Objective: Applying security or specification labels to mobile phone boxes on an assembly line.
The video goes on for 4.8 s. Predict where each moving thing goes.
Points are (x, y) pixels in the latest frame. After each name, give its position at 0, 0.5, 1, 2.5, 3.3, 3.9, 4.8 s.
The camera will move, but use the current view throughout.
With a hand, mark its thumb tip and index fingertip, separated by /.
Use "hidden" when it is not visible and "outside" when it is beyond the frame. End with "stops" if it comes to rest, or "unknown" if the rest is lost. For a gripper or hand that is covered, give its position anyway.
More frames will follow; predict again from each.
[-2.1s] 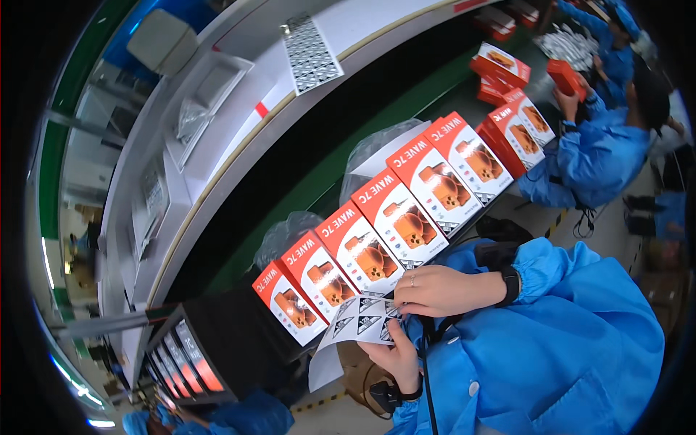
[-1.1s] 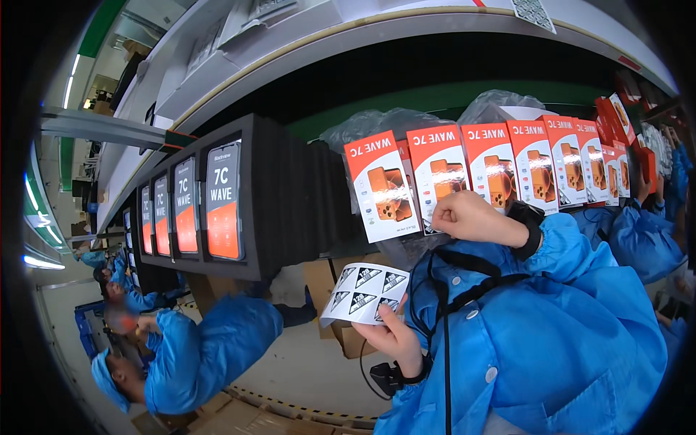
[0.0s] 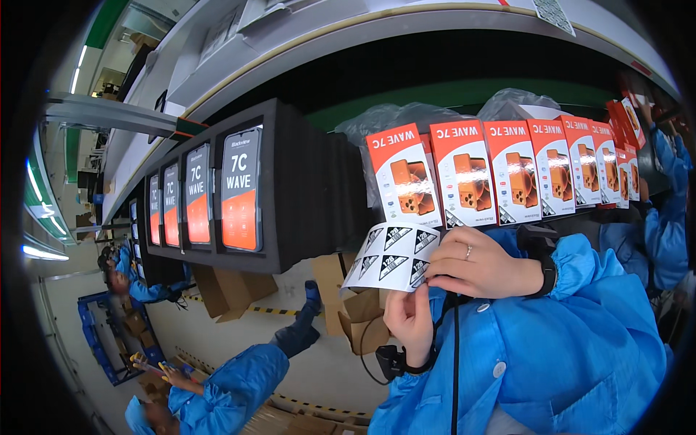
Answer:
white sheet of triangular labels: (394, 258) (366, 283) (377, 274) (349, 182) (449, 180) (528, 162) (614, 145)
bunch of red and white phone boxes: (433, 177) (433, 177) (433, 177) (427, 171) (537, 176) (606, 176) (643, 157)
triangular label: hidden (405, 276) (399, 229) hidden hidden hidden hidden
left hand: (418, 288)/(410, 276) (411, 288)/(403, 274) (368, 289)/(373, 280) (350, 195)/(361, 183) (483, 193)/(481, 189) (545, 199)/(540, 164) (623, 158)/(607, 143)
right hand: (439, 286)/(434, 274) (424, 286)/(420, 278) (407, 229)/(412, 226) (467, 208)/(473, 163) (568, 196)/(571, 169) (622, 183)/(603, 148) (645, 156)/(620, 136)

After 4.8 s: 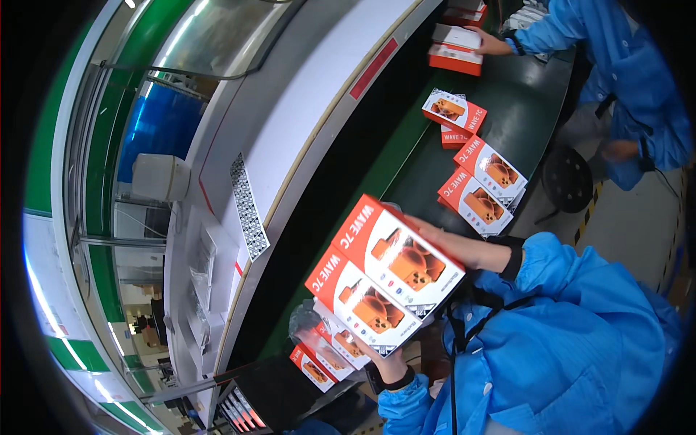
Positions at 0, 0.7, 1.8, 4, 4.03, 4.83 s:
white sheet of triangular labels: (332, 321) (347, 216) (383, 227) (431, 309) (425, 314) (408, 344)
bunch of red and white phone boxes: (384, 274) (394, 154) (407, 159) stops
triangular label: hidden hidden hidden (446, 304) (444, 306) (425, 288)
left hand: (347, 321)/(351, 296) (377, 194)/(382, 183) (405, 246)/(415, 239) (435, 318)/(427, 314) (428, 326)/(420, 323) (411, 356)/(404, 357)
right hand: (419, 226)/(401, 215) (419, 119)/(413, 125) (420, 206)/(409, 202) (452, 305)/(453, 298) (451, 306)/(452, 299) (426, 285)/(430, 280)

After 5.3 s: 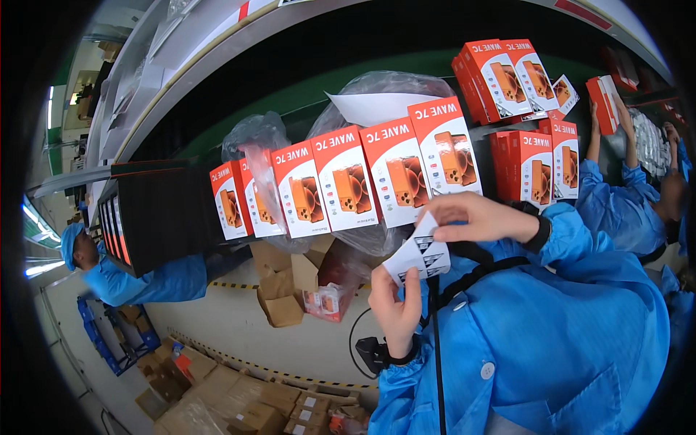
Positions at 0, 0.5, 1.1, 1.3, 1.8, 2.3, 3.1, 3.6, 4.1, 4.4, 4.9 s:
white sheet of triangular labels: (419, 256) (401, 277) (385, 271) (361, 269) (365, 268) (368, 267) (335, 266) (312, 263) (313, 260) (313, 260) (305, 260)
triangular label: hidden (408, 269) (382, 262) (396, 230) (394, 218) hidden hidden hidden hidden hidden hidden
triangular label: hidden hidden hidden hidden hidden hidden (337, 263) (337, 225) (337, 224) (325, 225) (325, 225)
left hand: (410, 270)/(396, 261) (409, 275)/(393, 271) (371, 271)/(367, 265) (346, 272)/(344, 269) unknown
right hand: (434, 237)/(428, 226) (421, 270)/(414, 257) (393, 262)/(396, 256) (405, 234)/(408, 231) (404, 217)/(405, 214) (389, 245)/(396, 234) (356, 264)/(355, 255) (349, 224)/(353, 221) (348, 219)/(354, 218) (337, 238)/(347, 223) (313, 262)/(302, 253)

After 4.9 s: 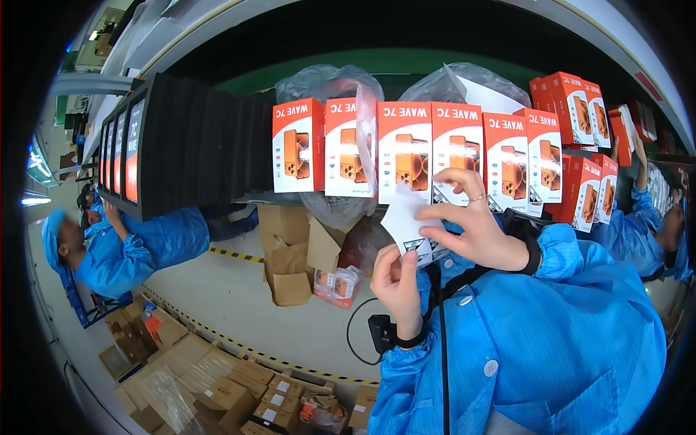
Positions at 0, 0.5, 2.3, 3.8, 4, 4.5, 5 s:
white sheet of triangular labels: (415, 231) (388, 236) (375, 242) (293, 233) (291, 233) (305, 222) (267, 236)
triangular label: hidden hidden (394, 247) (335, 191) (337, 191) (326, 188) (326, 188)
left hand: (411, 251)/(407, 245) (392, 239)/(389, 232) (385, 252)/(370, 242) (300, 240)/(296, 243) (298, 241)/(294, 242) (311, 245)/(303, 238) (290, 239)/(289, 234)
right hand: (430, 234)/(425, 221) (402, 235)/(400, 225) (407, 251)/(404, 236) (347, 187)/(351, 187) (348, 188)/(352, 187) (320, 208)/(332, 198) (290, 239)/(288, 229)

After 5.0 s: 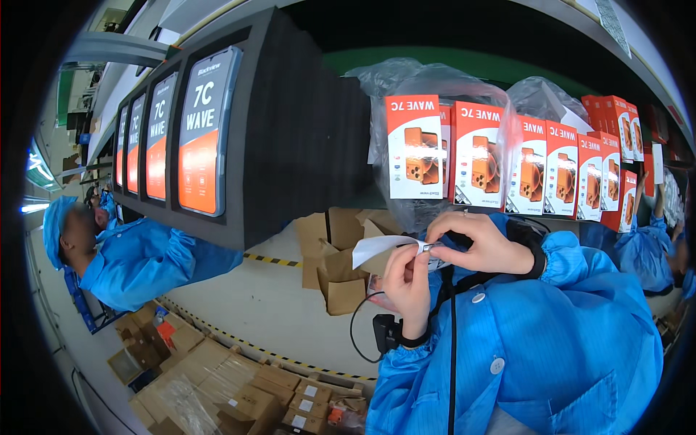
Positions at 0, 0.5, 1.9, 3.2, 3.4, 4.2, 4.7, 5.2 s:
white sheet of triangular labels: (397, 250) (365, 208) (391, 189) (498, 178) (522, 181) (639, 175) (643, 151) (627, 207)
bunch of red and white phone boxes: (446, 151) (446, 151) (445, 150) (544, 161) (587, 177) (653, 153) (652, 136) (651, 135)
triangular label: (425, 247) (406, 238) hidden hidden hidden hidden hidden hidden
left hand: (424, 252)/(420, 246) (388, 246)/(379, 237) (374, 183)/(384, 177) (489, 182)/(487, 177) (523, 206)/(515, 180) (643, 169)/(634, 173) (641, 144)/(634, 129) (627, 220)/(621, 211)
right hand: (436, 254)/(434, 242) (413, 241)/(415, 233) (477, 203)/(495, 157) (574, 188)/(565, 164) (609, 214)/(614, 178) (660, 168)/(648, 151) (659, 162)/(654, 151) (636, 227)/(637, 222)

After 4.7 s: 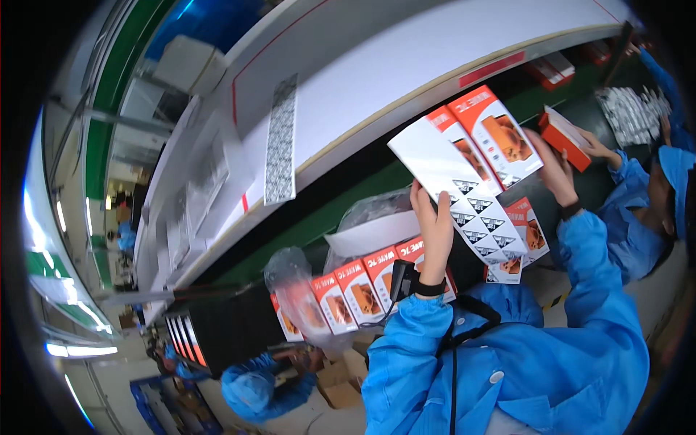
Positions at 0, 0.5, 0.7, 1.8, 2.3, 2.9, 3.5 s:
white sheet of triangular labels: (459, 194) (413, 301) (386, 320) (402, 310) (376, 320) (381, 321) (404, 330)
triangular label: hidden hidden hidden (415, 321) (428, 301) (428, 299) (411, 306)
left hand: (441, 196)/(430, 183) (412, 317)/(409, 308) (394, 333)/(385, 321) (415, 331)/(407, 325) (385, 333)/(380, 332) (391, 336)/(384, 331) (405, 334)/(399, 335)
right hand: (540, 143)/(527, 135) (443, 313)/(445, 305) (412, 323)/(419, 314) (421, 325)/(423, 319) (433, 298)/(435, 297) (431, 296)/(434, 295) (418, 312)/(421, 306)

